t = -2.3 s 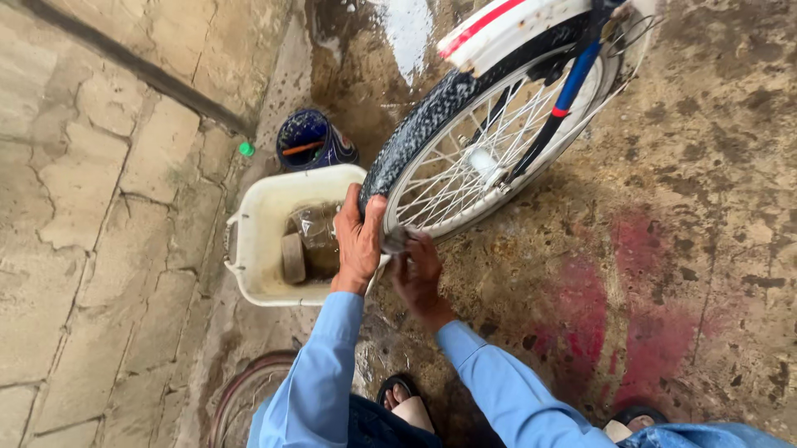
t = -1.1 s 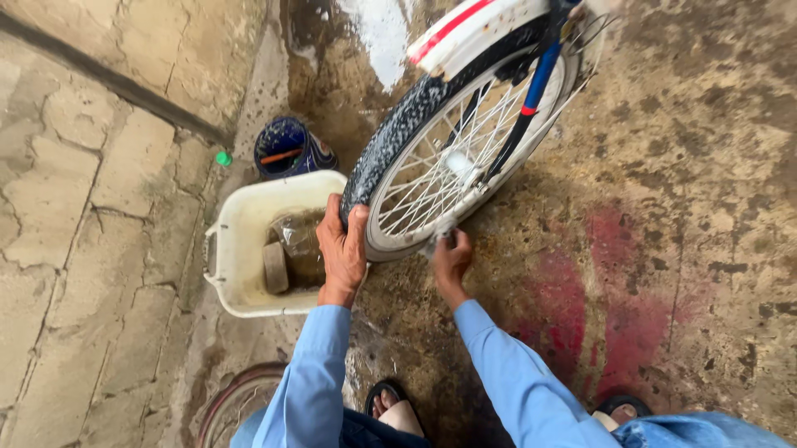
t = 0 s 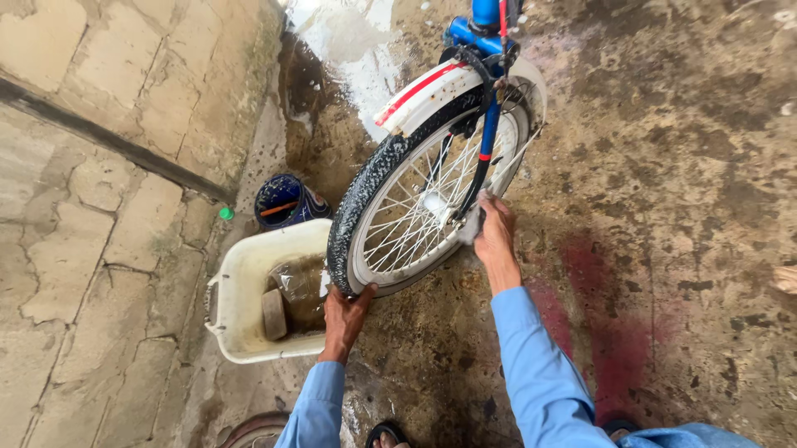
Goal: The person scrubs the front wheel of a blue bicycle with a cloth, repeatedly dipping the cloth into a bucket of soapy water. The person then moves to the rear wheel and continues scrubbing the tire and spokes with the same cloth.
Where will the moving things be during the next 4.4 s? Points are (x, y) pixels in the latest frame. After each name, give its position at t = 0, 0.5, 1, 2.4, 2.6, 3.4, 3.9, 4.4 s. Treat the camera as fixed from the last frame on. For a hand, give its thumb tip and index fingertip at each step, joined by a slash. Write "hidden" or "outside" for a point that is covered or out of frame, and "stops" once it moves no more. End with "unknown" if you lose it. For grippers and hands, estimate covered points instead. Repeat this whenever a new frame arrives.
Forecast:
small grey cloth: (473, 219) (475, 229) (520, 124) (445, 154) (395, 205) (362, 265) (370, 281) (380, 283)
left hand: (373, 284)/(357, 283) (373, 230)/(347, 228) (372, 228)/(349, 234) (348, 226)/(344, 231) (349, 224)/(343, 231) (347, 228)/(340, 235) (354, 221)/(335, 234) (362, 248)/(329, 246)
right hand: (483, 194)/(477, 190) (483, 201)/(477, 200) (520, 136)/(523, 119) (429, 174)/(426, 181) (391, 217)/(389, 218) (365, 263)/(362, 268) (365, 280)/(364, 270) (383, 287)/(385, 287)

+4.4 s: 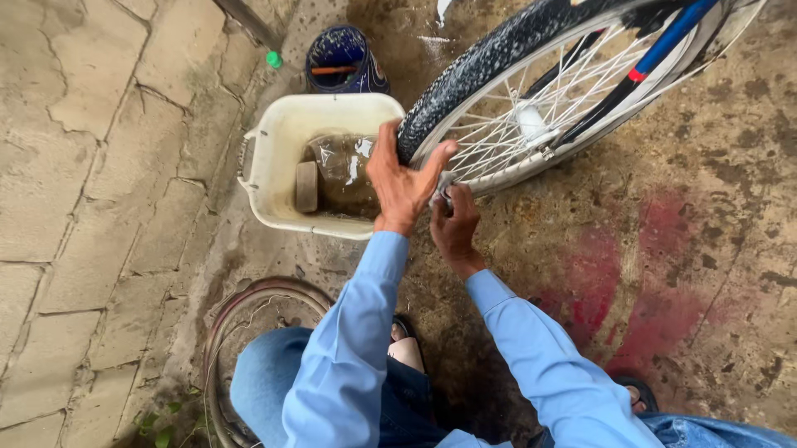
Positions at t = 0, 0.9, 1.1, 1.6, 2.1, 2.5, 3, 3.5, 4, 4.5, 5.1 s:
small grey cloth: (442, 190) (453, 204) (467, 208) (482, 193) (440, 203) (500, 199) (487, 206) (481, 207) (473, 215) (536, 192) (526, 193)
blue bicycle's white-spoked front wheel: (543, 95) (540, 98) (537, 99) (537, 104) (545, 100) (542, 107) (542, 109) (542, 104) (542, 102) (542, 115) (543, 119)
left hand: (451, 144)/(409, 132) (433, 159)/(414, 163) (433, 164)/(409, 164) (436, 173)/(412, 154) (442, 160)/(414, 163) (442, 167)/(417, 172) (442, 167)/(417, 170) (441, 166)/(415, 168) (440, 163)/(415, 163) (455, 186)/(428, 189) (462, 196)/(430, 196)
right hand: (444, 196)/(446, 196) (456, 199)/(460, 206) (483, 190)/(482, 199) (485, 181)/(479, 189) (447, 208)/(447, 204) (503, 191)/(504, 196) (506, 191)/(507, 190) (500, 194)/(498, 197) (490, 202)/(490, 203) (544, 181)/(553, 180) (540, 181)/(538, 178)

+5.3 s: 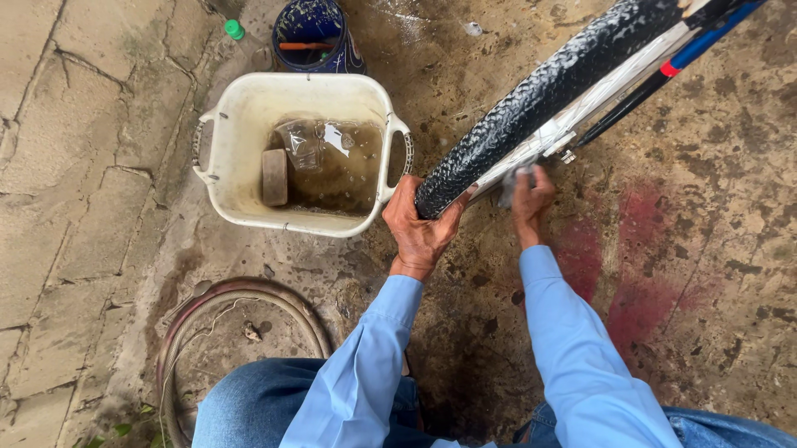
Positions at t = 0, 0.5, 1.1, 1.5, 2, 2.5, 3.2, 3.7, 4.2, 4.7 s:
small grey cloth: (514, 182) (531, 179) (504, 180) (508, 178) (475, 188) (481, 186) (478, 195) (489, 185) (468, 193) hidden
blue bicycle's white-spoked front wheel: (550, 106) (552, 106) (541, 98) (544, 96) (543, 97) (542, 99) (529, 118) (529, 110) (541, 98) (540, 99)
left hand: (469, 189)/(431, 188) (469, 195)/(433, 189) (455, 185)/(431, 177) (462, 171)/(429, 175) (458, 169)/(424, 173) (461, 174)/(430, 176) (403, 173)/(412, 173) (405, 107)/(424, 119) (479, 110)/(446, 136) (485, 114)/(446, 141)
right hand: (524, 169)/(519, 172) (543, 168)/(541, 165) (507, 168)/(508, 173) (517, 175)/(513, 176) (477, 194)/(474, 197) (483, 186)/(484, 186) (483, 188)/(485, 189) (495, 183)/(493, 182) (466, 194)/(468, 198) (547, 143)/(542, 143)

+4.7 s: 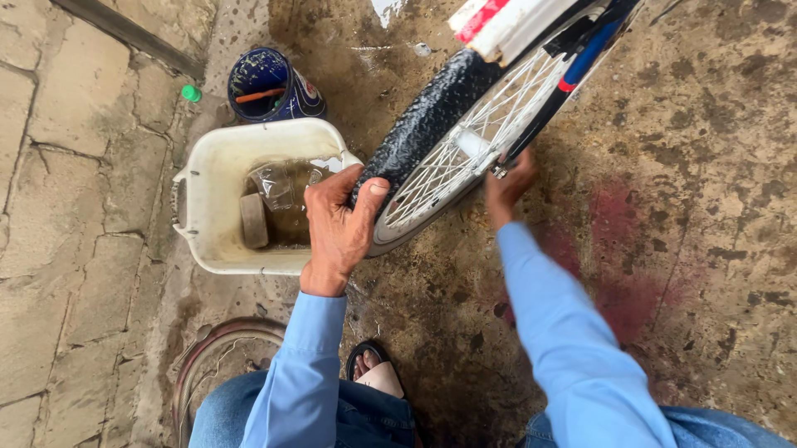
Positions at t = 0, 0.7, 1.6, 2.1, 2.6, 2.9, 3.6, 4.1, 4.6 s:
small grey cloth: hidden hidden (528, 163) (534, 167) (474, 186) (437, 216) (512, 167) (446, 209) (407, 228)
left hand: (381, 179)/(362, 201) (382, 180)/(353, 205) (379, 230)/(359, 221) (379, 201)/(355, 194) (378, 198)/(354, 189) (375, 198)/(350, 197) (377, 197)/(352, 194) stops
right hand: (505, 159)/(501, 159) (497, 157)/(512, 146) (550, 131)/(540, 118) (542, 161)/(545, 154) (470, 196)/(471, 195) (446, 211)/(442, 212) (513, 162)/(513, 159) (445, 209)/(443, 212) (411, 221)/(404, 224)

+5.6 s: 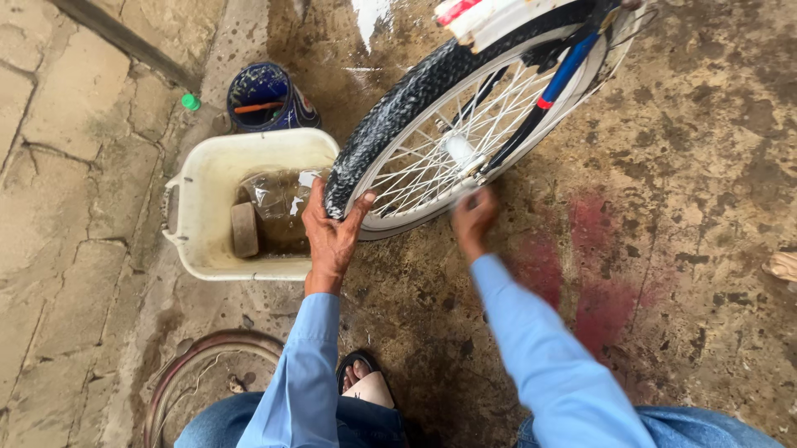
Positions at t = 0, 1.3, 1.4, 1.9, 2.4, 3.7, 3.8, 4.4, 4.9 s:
small grey cloth: (464, 197) (400, 245) (403, 223) (393, 231) (414, 224) (439, 219) (441, 215) (433, 216) (443, 207)
right hand: (469, 192)/(465, 192) (401, 218)/(402, 225) (402, 219)/(406, 225) (398, 225)/(392, 226) (414, 225)/(412, 221) (439, 222)/(440, 218) (438, 218)/(438, 216) (434, 223)/(436, 215) (442, 208)/(442, 201)

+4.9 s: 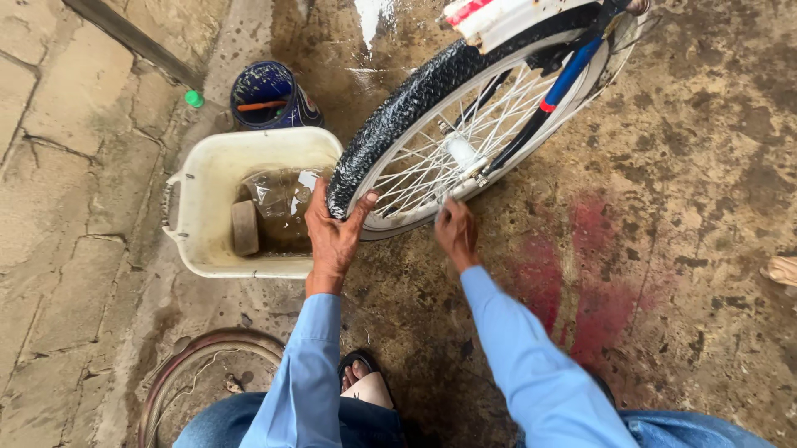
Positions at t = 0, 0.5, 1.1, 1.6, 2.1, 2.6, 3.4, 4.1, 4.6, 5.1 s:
small grey cloth: (445, 207) (457, 220) (453, 210) (473, 183) (478, 209) (475, 190) (455, 217) (453, 206) (474, 180) (470, 205)
left hand: (372, 193)/(352, 184) (374, 191)/(353, 182) (374, 193)/(353, 186) (373, 192)/(352, 184) (374, 192)/(352, 187) (375, 196)/(350, 187) (405, 179)/(366, 186) (389, 158)/(354, 164) (390, 155)/(362, 155) (389, 156)/(360, 157)
right hand: (444, 208)/(444, 201) (461, 221)/(459, 217) (458, 208)/(457, 210) (468, 192)/(467, 192) (485, 211)/(481, 206) (479, 183)/(484, 183) (457, 219)/(455, 215) (461, 212)/(457, 213) (466, 193)/(466, 186) (477, 205)/(473, 207)

